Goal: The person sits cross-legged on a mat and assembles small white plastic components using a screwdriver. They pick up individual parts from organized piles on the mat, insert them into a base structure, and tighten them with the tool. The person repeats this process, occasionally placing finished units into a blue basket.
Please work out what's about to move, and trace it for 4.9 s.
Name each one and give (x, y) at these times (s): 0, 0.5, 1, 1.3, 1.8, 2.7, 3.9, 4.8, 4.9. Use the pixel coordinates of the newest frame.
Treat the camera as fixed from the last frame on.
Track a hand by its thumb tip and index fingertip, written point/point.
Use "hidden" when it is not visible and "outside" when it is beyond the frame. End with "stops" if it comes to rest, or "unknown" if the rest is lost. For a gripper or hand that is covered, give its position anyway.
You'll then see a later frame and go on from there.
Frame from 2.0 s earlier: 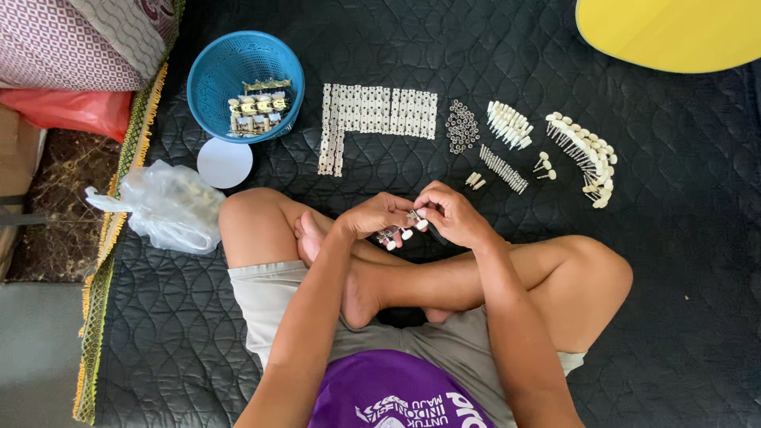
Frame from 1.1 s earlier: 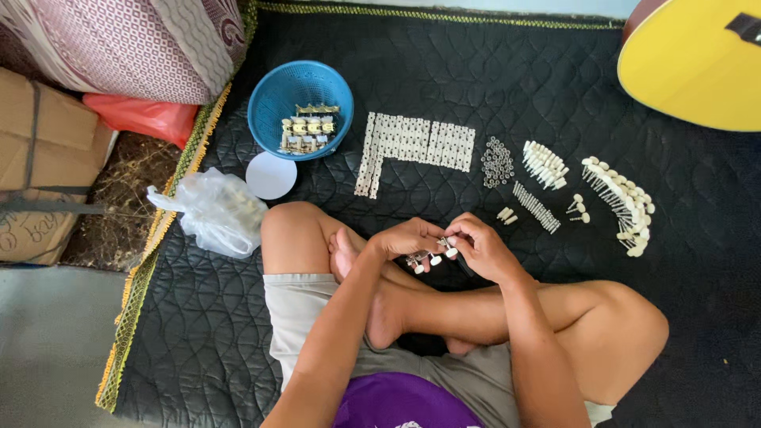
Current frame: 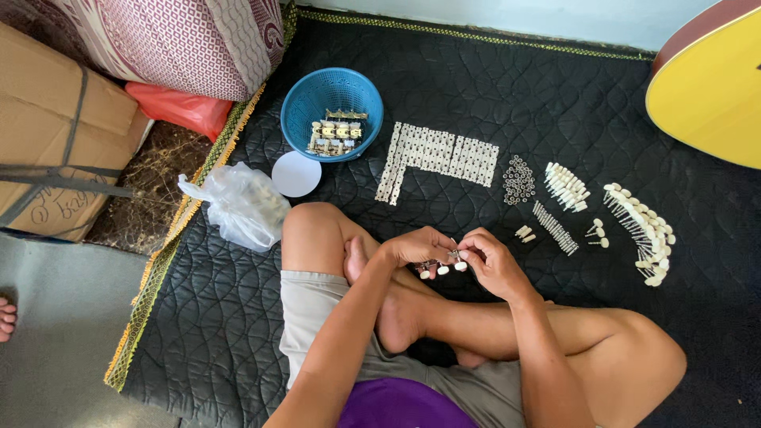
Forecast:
metal guitar tuner plate assembly: (439, 263) (438, 263) (440, 263) (440, 259) (447, 252) (449, 231) (447, 220) stops
black-handled screwdriver: hidden hidden hidden hidden hidden (468, 251) (482, 226) (480, 233) (477, 235)
white-knobbed tuning key: (460, 265) (458, 265) (459, 264) (459, 261) (463, 253) (463, 223) (458, 213) hidden hidden
left hand: (453, 261)/(462, 255) (450, 259)/(461, 253) (454, 256)/(461, 252) (452, 252)/(462, 247) (454, 252)/(465, 243) (455, 224)/(454, 209) (450, 220)/(449, 202) stops
right hand: (462, 250)/(459, 249) (460, 252)/(456, 248) (465, 251)/(458, 245) (467, 246)/(460, 238) (469, 245)/(465, 237) (465, 263)/(471, 250) (470, 239)/(464, 224) (463, 241)/(468, 231) (465, 240)/(468, 233)

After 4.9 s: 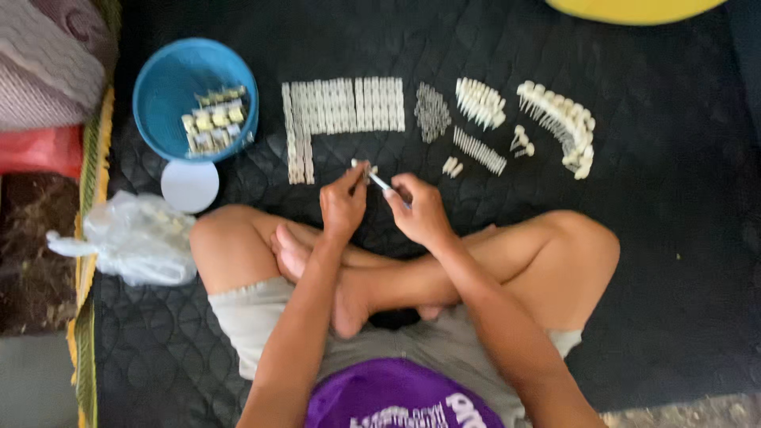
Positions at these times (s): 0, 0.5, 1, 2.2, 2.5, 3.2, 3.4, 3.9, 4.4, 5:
metal guitar tuner plate assembly: (363, 174) (362, 172) (362, 173) (367, 175) (374, 178) (377, 185) (379, 185) (383, 185) (380, 179) (384, 178)
black-handled screwdriver: (389, 190) (388, 183) (388, 185) (393, 207) (399, 219) stops
white-knobbed tuning key: hidden hidden hidden (375, 170) hidden hidden hidden (392, 177) (387, 171) (391, 171)
left hand: (365, 176)/(365, 159) (371, 175)/(364, 158) (368, 176)/(364, 160) (371, 171)/(363, 161) (379, 178)/(372, 166) (381, 186)/(380, 175) (381, 188)/(381, 175) (390, 180)/(384, 169) stops
right hand: (388, 193)/(389, 184) (393, 185)/(387, 179) (390, 191)/(385, 180) (401, 211)/(401, 207) (385, 179)/(386, 174) (382, 181)/(383, 179) (384, 182)/(384, 180) (440, 146)/(438, 148) (436, 141)/(443, 141) (441, 145)/(444, 143)

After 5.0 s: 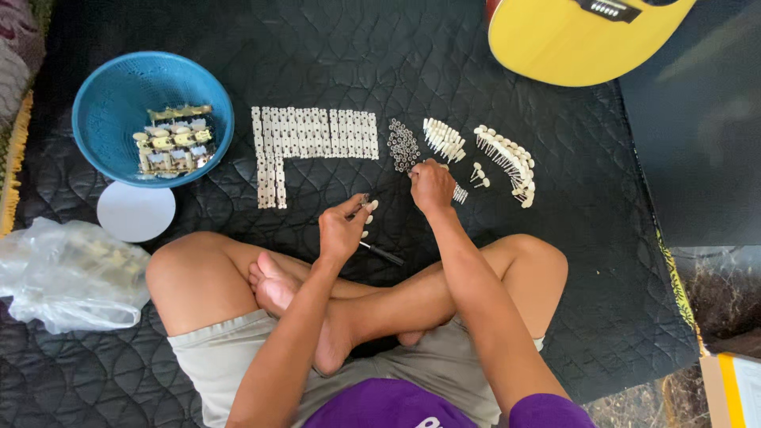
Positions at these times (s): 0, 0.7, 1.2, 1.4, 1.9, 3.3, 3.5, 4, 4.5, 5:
metal guitar tuner plate assembly: (366, 212) (374, 222) (355, 204) (348, 202) (350, 197) (358, 203) (358, 203) (358, 202) (355, 203) (360, 212)
white-knobbed tuning key: (373, 204) (380, 207) (359, 183) (351, 180) (354, 180) (366, 186) (364, 186) (365, 185) (361, 185) (373, 196)
white plastic tuner post: hidden hidden (441, 185) (473, 174) (432, 202) (425, 199) (424, 199) (423, 198) (425, 198) (435, 200)
left hand: (372, 210)/(365, 198) (376, 210)/(378, 192) (366, 201)/(359, 186) (359, 198)/(356, 190) (354, 197)/(354, 187) (365, 213)/(363, 192) (365, 213)/(362, 192) (365, 213)/(363, 192) (362, 216)/(359, 191) (364, 210)/(366, 201)
right hand: (411, 180)/(413, 178) (383, 204)/(378, 195) (449, 183)/(445, 174) (478, 173)/(475, 167) (438, 201)/(436, 196) (431, 196)/(426, 196) (429, 198)/(428, 193) (429, 194)/(426, 191) (433, 188)/(429, 192) (382, 199)/(377, 187)

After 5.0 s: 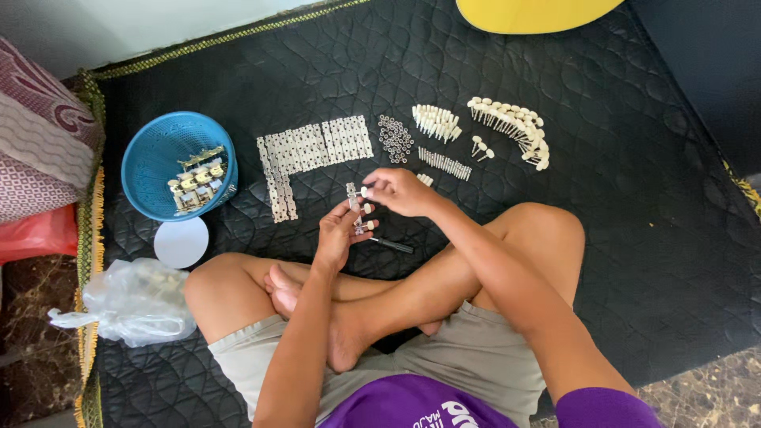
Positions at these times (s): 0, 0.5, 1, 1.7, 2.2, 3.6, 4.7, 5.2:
metal guitar tuner plate assembly: (357, 209) (362, 214) (349, 205) (344, 204) (342, 205) (348, 205) (350, 197) (344, 198)
black-handled screwdriver: (391, 244) (391, 244) (391, 244) (391, 244) (391, 244) (391, 244) (391, 244) (372, 240)
white-knobbed tuning key: (364, 191) (375, 176) (500, 147) (507, 147) (489, 162) hidden (496, 157) (496, 157)
left hand: (360, 206)/(362, 198) (363, 208)/(370, 205) (347, 198)/(355, 195) (342, 198)/(350, 195) (342, 199)/(349, 195) (348, 199)/(353, 194) (357, 205)/(353, 188) (349, 205)/(344, 187)
right hand: (371, 193)/(367, 182) (375, 178)/(374, 174) (505, 144)/(497, 141) (513, 145)/(506, 138) (497, 160)/(495, 158) (470, 152)/(471, 134) (431, 152)/(430, 143) (383, 257)/(379, 234)

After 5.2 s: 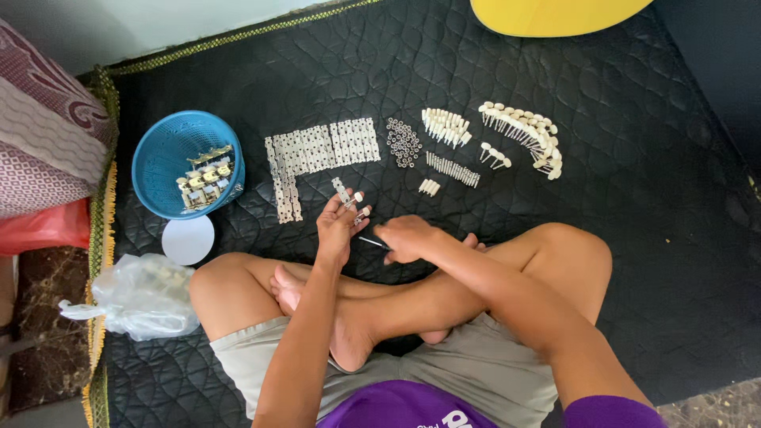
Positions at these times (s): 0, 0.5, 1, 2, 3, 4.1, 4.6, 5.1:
black-handled screwdriver: (377, 244) (384, 210) (371, 207) (370, 208) (357, 210) (363, 210) (376, 210) (379, 207)
right hand: (387, 261)/(383, 238) (399, 223)/(386, 213) (375, 212)/(367, 204) (375, 212)/(366, 204) (368, 214)/(362, 205) (375, 208)/(374, 213) (379, 214)/(371, 208) (380, 211)/(371, 204)

